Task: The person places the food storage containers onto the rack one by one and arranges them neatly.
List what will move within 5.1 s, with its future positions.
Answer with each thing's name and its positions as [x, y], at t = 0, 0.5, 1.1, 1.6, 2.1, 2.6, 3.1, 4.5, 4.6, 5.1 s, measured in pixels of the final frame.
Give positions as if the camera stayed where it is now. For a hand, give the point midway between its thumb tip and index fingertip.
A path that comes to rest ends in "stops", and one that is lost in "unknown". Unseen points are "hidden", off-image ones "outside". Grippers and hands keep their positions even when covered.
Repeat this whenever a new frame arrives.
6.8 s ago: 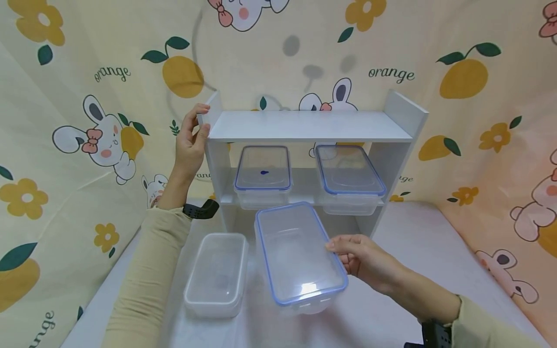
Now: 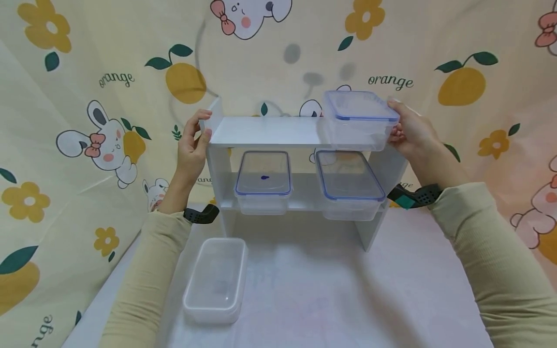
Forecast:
right hand: [391, 100] [390, 99] [397, 105] [400, 116] [399, 130] [391, 149] [369, 176] [302, 242] [298, 246] [280, 268]

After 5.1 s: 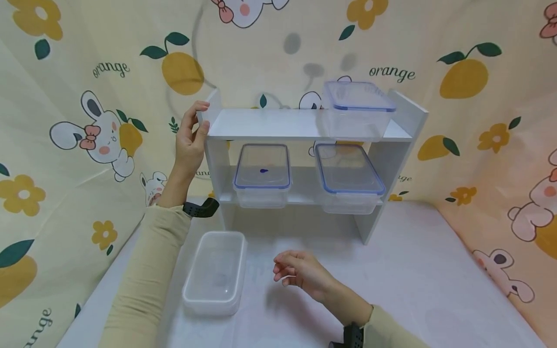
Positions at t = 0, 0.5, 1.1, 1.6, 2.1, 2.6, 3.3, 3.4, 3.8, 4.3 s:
translucent container with white lid: [214, 273] [214, 273] [214, 273] [214, 272] [215, 274] [217, 279] [225, 287] [225, 288] [232, 290] [241, 285]
right hand: [279, 262] [265, 274] [250, 274] [241, 277] [243, 279] [246, 281] [254, 285] [254, 286] [260, 287] [270, 282]

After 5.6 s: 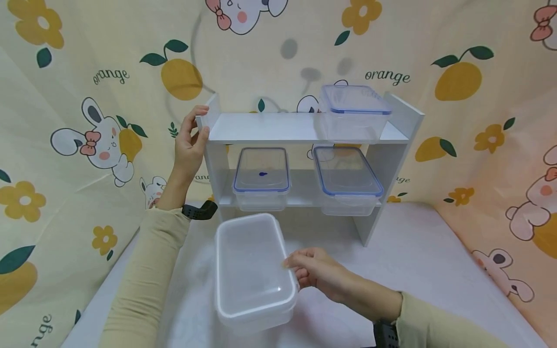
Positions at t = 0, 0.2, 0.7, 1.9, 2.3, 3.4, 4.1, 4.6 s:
translucent container with white lid: [255, 273] [258, 269] [260, 261] [265, 230] [266, 215] [269, 167] [262, 147] [258, 139]
right hand: [288, 267] [291, 263] [295, 254] [302, 222] [305, 207] [312, 159] [305, 137] [303, 129]

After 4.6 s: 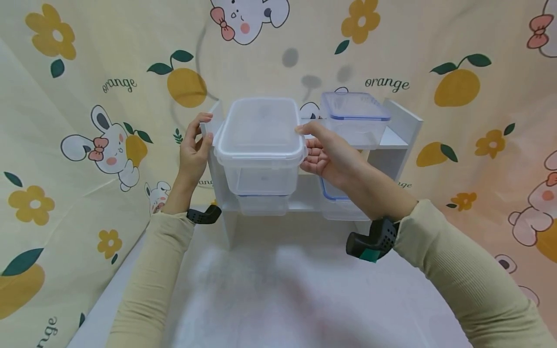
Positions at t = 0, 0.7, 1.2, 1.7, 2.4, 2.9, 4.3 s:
translucent container with white lid: [260, 144] [256, 137] [254, 132] [255, 128] [257, 122] [257, 121] [254, 117]
right hand: [303, 135] [297, 126] [296, 120] [294, 115] [295, 110] [297, 117] [270, 135]

